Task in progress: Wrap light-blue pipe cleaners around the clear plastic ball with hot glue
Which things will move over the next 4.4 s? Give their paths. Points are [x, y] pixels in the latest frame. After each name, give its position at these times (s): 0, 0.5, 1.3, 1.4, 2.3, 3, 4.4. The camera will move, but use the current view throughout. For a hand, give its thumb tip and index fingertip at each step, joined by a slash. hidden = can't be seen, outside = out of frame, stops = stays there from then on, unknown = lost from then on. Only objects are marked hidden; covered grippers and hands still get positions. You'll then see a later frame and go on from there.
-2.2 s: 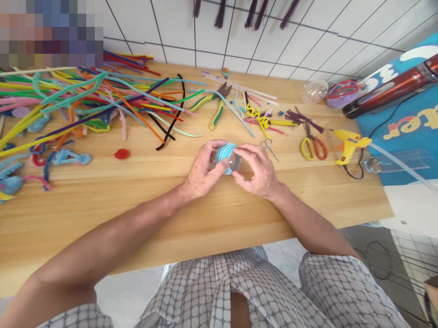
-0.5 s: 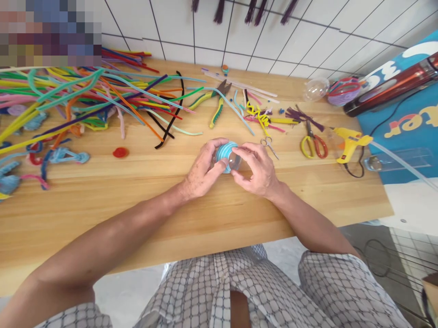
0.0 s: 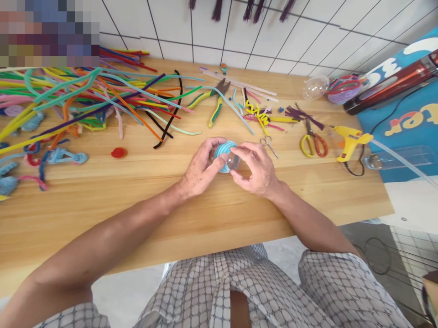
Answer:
yellow hot glue gun: [352, 139] [352, 139] [352, 139] [352, 139] [352, 139] [352, 135] [271, 147]
left hand: [228, 156]/[227, 144] [226, 153]/[229, 143] [228, 157]/[228, 144] [228, 157]/[228, 144] [229, 160]/[229, 144] [228, 159]/[231, 144] [230, 161]/[236, 143]
right hand: [231, 170]/[227, 148] [232, 170]/[228, 149] [232, 171]/[228, 149] [231, 171]/[229, 147] [262, 138]/[267, 125] [344, 134]/[345, 137] [262, 155]/[263, 146]

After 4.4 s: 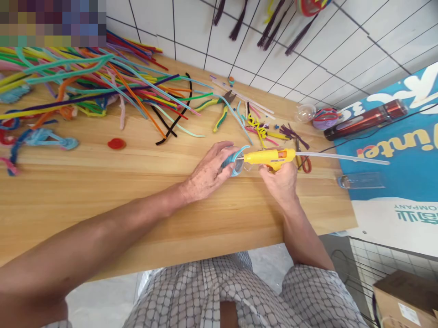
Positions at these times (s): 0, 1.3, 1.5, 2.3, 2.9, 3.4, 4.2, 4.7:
left hand: [233, 167]/[241, 151] [234, 168]/[245, 153] [235, 168]/[246, 153] [234, 168]/[247, 154] stops
right hand: [260, 165]/[262, 157] [265, 166]/[265, 161] [265, 166]/[266, 164] [266, 167]/[266, 163] [266, 167]/[267, 164] [267, 168]/[267, 166] [266, 168]/[267, 165] [269, 168]/[268, 162]

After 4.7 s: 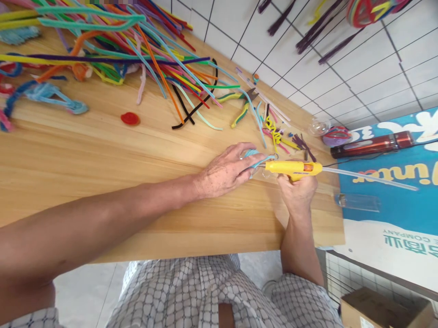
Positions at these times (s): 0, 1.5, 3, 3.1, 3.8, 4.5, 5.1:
yellow hot glue gun: [294, 169] [294, 168] [337, 173] stops
left hand: [249, 170]/[266, 158] [250, 170]/[267, 158] [253, 170]/[260, 152] [254, 170]/[259, 152] [254, 171]/[261, 154] stops
right hand: [280, 175]/[280, 168] [281, 175]/[279, 170] [325, 174]/[329, 174] [324, 177]/[329, 178] [261, 154]/[258, 151] [261, 161]/[264, 162] [257, 159]/[261, 162]

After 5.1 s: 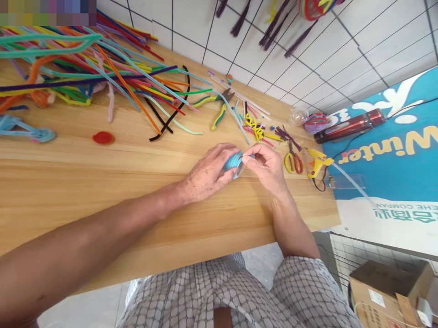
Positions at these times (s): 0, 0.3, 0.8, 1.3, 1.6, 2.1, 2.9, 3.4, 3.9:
right hand: [238, 157]/[244, 159] [239, 158]/[243, 158] [237, 158]/[242, 159] [238, 157]/[242, 158] [237, 157]/[242, 158] [239, 156]/[243, 157] [241, 157]/[242, 156] [237, 168]/[238, 155] [235, 172]/[239, 156]

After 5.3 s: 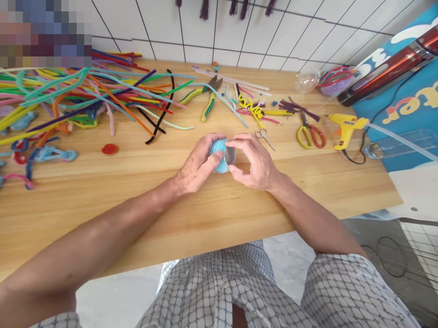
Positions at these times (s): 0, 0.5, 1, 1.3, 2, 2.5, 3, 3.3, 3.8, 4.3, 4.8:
left hand: [222, 153]/[225, 139] [225, 157]/[226, 140] [226, 160]/[226, 142] [227, 159]/[227, 142] [226, 156]/[227, 143] [225, 156]/[227, 143] [226, 157]/[228, 144] [226, 157]/[227, 144] [225, 159]/[228, 145] [222, 155]/[227, 143] [228, 162]/[226, 144]

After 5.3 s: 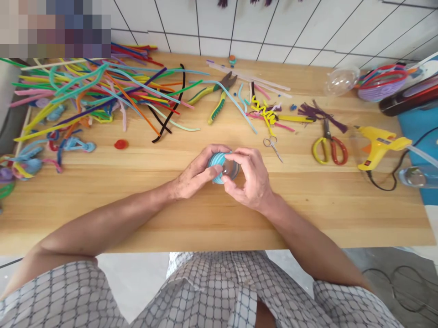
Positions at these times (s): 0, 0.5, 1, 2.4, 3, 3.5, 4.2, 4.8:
left hand: [221, 168]/[228, 153] [219, 165]/[227, 153] [222, 169]/[228, 154] [221, 174]/[228, 151] [221, 169]/[228, 150] [221, 171]/[229, 150] [224, 178]/[229, 151] [224, 180]/[230, 152]

